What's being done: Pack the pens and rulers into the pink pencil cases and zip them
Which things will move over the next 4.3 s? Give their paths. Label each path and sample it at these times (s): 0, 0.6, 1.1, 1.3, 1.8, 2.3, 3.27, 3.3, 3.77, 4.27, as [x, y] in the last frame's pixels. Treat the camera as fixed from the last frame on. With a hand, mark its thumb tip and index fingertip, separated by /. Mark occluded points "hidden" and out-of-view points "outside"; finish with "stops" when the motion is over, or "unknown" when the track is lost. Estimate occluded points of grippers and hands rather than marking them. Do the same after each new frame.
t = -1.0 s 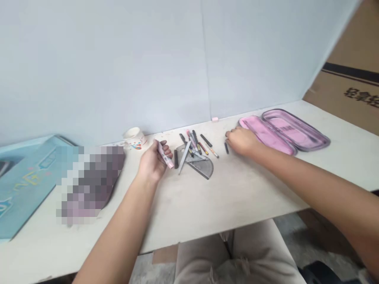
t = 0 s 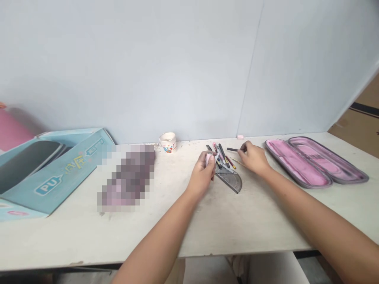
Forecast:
thick pale pink pen: [209, 160] [227, 152] [233, 157] [230, 160] [235, 163] [235, 160] [237, 160] [237, 161] [241, 160] [294, 152]
black pen insert: [233, 150] [237, 150] [241, 153] [240, 156] [240, 160] hidden hidden hidden hidden hidden
left hand: [215, 156]/[218, 156] [230, 154]/[228, 151] [235, 162]/[231, 156] [233, 165]/[230, 159] [236, 169]/[234, 161] [235, 164]/[236, 158] [240, 163]/[239, 162] [240, 163]/[239, 161] [241, 164]/[238, 155] [271, 144]/[266, 158]
right hand: [239, 151]/[240, 151] [249, 153]/[245, 151] [254, 151]/[248, 152] [252, 153]/[246, 154] [246, 156]/[245, 163] [257, 150]/[254, 151] [246, 153]/[242, 148] [245, 153]/[242, 148] [243, 156]/[241, 153] [287, 149]/[269, 152]

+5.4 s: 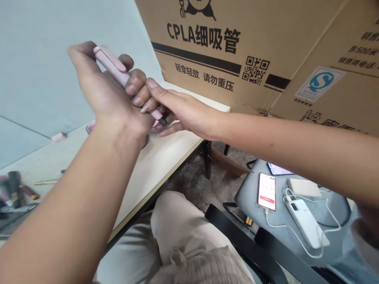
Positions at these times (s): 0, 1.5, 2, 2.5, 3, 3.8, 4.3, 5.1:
thick pale pink pen: [126, 80] [145, 112] [143, 120] [142, 130] stops
slim pink pen with bright pink cap: [5, 192] [5, 192] [5, 192] [5, 192] [5, 192] outside [53, 230] [8, 212]
left hand: [93, 44]/[125, 66] [143, 126]/[146, 121] [85, 148]/[97, 140] outside outside outside outside/[8, 222] outside
right hand: [139, 70]/[145, 111] [152, 115]/[156, 112] [116, 136]/[128, 130] outside/[9, 213] outside/[21, 215] outside outside/[6, 167] outside/[23, 201]

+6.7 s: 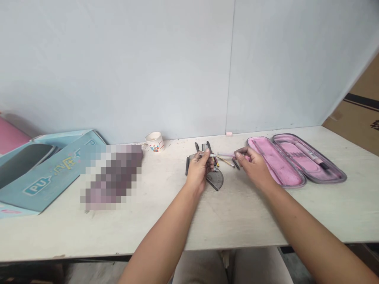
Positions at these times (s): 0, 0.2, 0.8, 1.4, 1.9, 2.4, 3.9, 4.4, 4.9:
slim pink pen with bright pink cap: [226, 156] [229, 163] [227, 173] [227, 173] [227, 173] hidden [223, 167] [225, 151] [220, 157]
short black pen cap: [236, 165] [236, 165] [236, 165] [234, 157] [232, 149] [224, 155] [195, 144] [208, 151] hidden
left hand: [211, 150]/[207, 158] [206, 149]/[203, 156] [218, 156]/[211, 158] [222, 159]/[215, 160] [227, 161]/[226, 159] [226, 164]/[226, 158] [198, 154]/[197, 150] [203, 160]/[206, 155] [208, 166]/[213, 162]
right hand: [238, 154]/[236, 156] [235, 163]/[236, 162] [237, 158]/[239, 159] [228, 163]/[232, 164] [237, 143]/[238, 140] [221, 163]/[224, 148] [227, 175]/[230, 174] [231, 156]/[230, 153] [229, 157]/[224, 157]

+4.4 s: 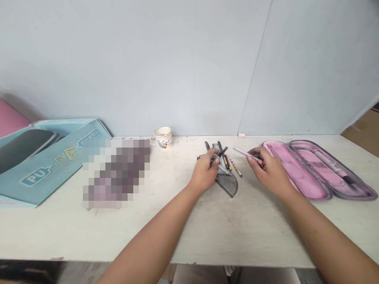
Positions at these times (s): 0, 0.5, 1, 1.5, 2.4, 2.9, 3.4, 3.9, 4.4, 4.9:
slim pink pen with bright pink cap: [246, 154] [241, 160] [242, 158] [239, 161] [238, 163] [240, 162] [243, 148] [251, 161] [255, 155] [259, 157]
left hand: [218, 161]/[221, 156] [222, 168]/[228, 164] [225, 165]/[229, 156] [224, 167]/[229, 157] [223, 168]/[229, 158] [222, 167]/[228, 157] [226, 160]/[228, 153] [227, 159]/[226, 162] [238, 175]/[234, 173] [247, 176]/[240, 188]
right hand: [250, 159]/[248, 156] [249, 160]/[242, 160] [247, 159]/[243, 156] [248, 159]/[245, 163] [246, 161]/[245, 164] [245, 163]/[244, 164] [260, 149]/[256, 162] [244, 162]/[248, 158] [261, 148]/[263, 144] [258, 152]/[253, 151]

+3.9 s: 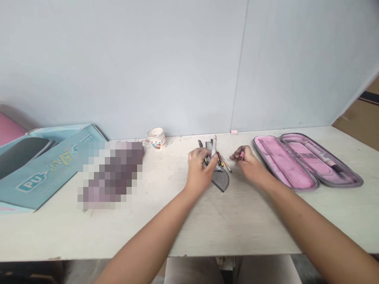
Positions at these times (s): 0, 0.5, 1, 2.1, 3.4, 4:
slim pink pen with bright pink cap: [238, 156] [238, 151] [239, 152] [322, 123] [313, 155] [313, 155]
left hand: [216, 156]/[215, 159] [227, 170]/[224, 169] [234, 171]/[228, 183] [314, 155]/[309, 147] [208, 166]/[206, 161] [201, 157]/[205, 153]
right hand: [233, 158]/[237, 154] [246, 143]/[249, 140] [243, 147]/[239, 146] [322, 130]/[314, 131] [207, 158]/[210, 154] [208, 152]/[211, 150]

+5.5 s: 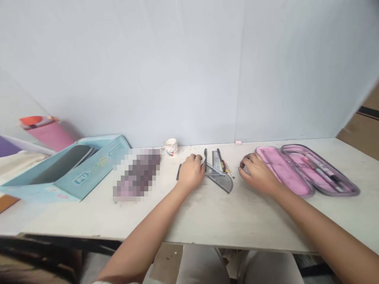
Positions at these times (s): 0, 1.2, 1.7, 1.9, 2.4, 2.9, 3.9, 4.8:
black pen barrel: [179, 172] [318, 154] [329, 172] [330, 169] [323, 175] stops
small pink eraser cap: [238, 142] [238, 142] [238, 142] [238, 142] [238, 142] [238, 142] [241, 143] [214, 168]
thin wooden pencil: [229, 170] [229, 170] [229, 170] [229, 170] hidden hidden [264, 150] [224, 167]
left hand: [204, 164]/[202, 161] [317, 179]/[315, 169] [326, 195]/[323, 182] [305, 191]/[305, 182] [221, 173]/[224, 168] [220, 169]/[220, 172] [245, 144]/[242, 145] [212, 161]/[216, 169]
right hand: [241, 168]/[241, 167] [317, 157]/[321, 157] [330, 171]/[336, 173] [329, 170]/[334, 170] [230, 168]/[234, 166] [231, 174]/[229, 173] [274, 155]/[268, 153] [235, 170]/[227, 168]

